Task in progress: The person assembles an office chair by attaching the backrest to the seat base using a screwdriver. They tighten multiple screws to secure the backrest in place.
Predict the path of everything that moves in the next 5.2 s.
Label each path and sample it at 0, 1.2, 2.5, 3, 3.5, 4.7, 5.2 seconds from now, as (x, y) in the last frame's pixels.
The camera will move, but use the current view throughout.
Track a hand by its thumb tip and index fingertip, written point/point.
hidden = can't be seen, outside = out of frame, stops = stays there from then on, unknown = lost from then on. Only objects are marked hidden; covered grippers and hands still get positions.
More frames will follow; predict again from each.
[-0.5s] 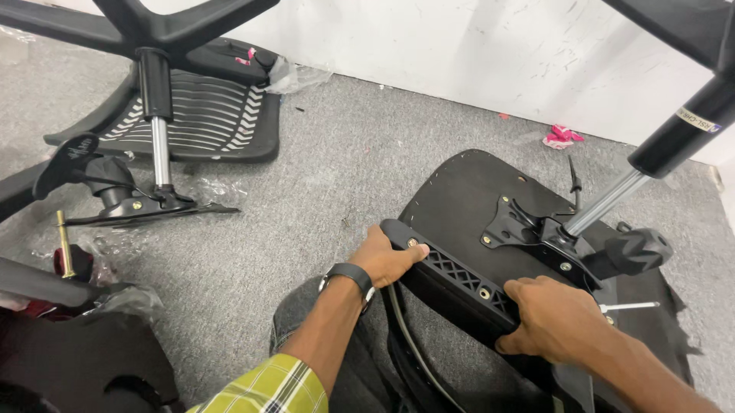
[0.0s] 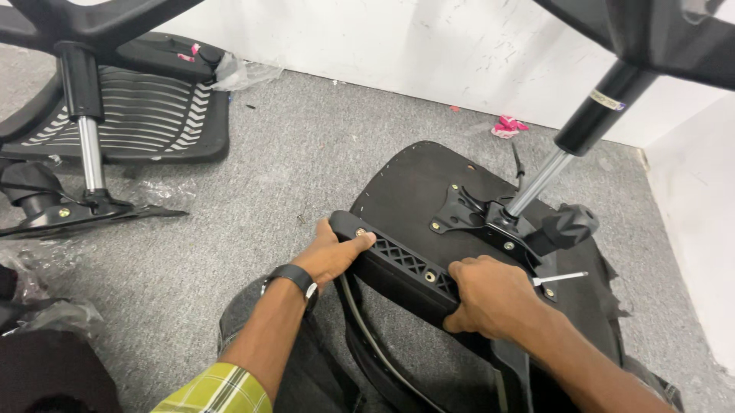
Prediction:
black-handled screwdriver: (535, 282) (535, 282) (535, 282) (493, 216) (430, 215) (564, 263) (571, 276)
black plastic loop armrest: (428, 279) (420, 274) (444, 288) (443, 297) (441, 296) (436, 295) (430, 294)
left hand: (372, 237)/(338, 224) (361, 231)/(330, 221) (367, 250)/(347, 236) (360, 263)/(339, 236) (361, 285)/(334, 248) (435, 320)/(431, 275) (428, 317)/(432, 274)
right hand: (449, 327)/(463, 289) (451, 328)/(458, 280) (464, 332)/(477, 287) (479, 218)/(481, 202) (446, 191)/(456, 175) (603, 243)/(608, 217) (611, 260)/(617, 233)

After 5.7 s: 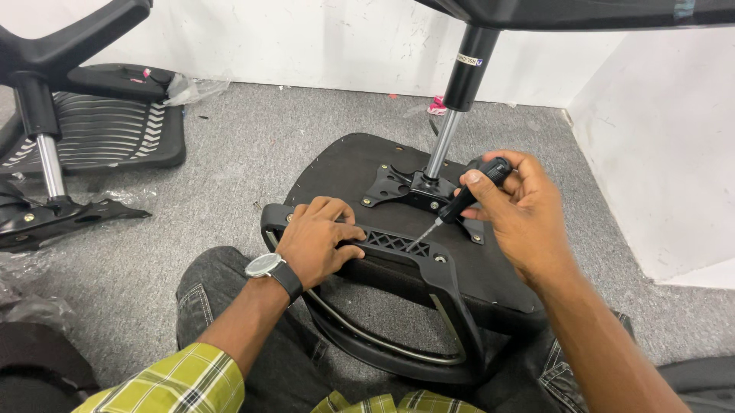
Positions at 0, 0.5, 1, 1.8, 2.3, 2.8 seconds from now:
black-handled screwdriver: (459, 203) (462, 202) (484, 201) (492, 210) (496, 209) (501, 210)
left hand: (361, 256)/(361, 240) (363, 258)/(375, 219) (384, 270)/(397, 245) (365, 247)/(353, 226) (409, 267)/(420, 246) (405, 275)/(428, 253)
right hand: (475, 175)/(482, 161) (481, 174)/(487, 160) (504, 171)/(515, 159) (517, 186)/(528, 175) (521, 184)/(536, 172) (525, 179)/(539, 167)

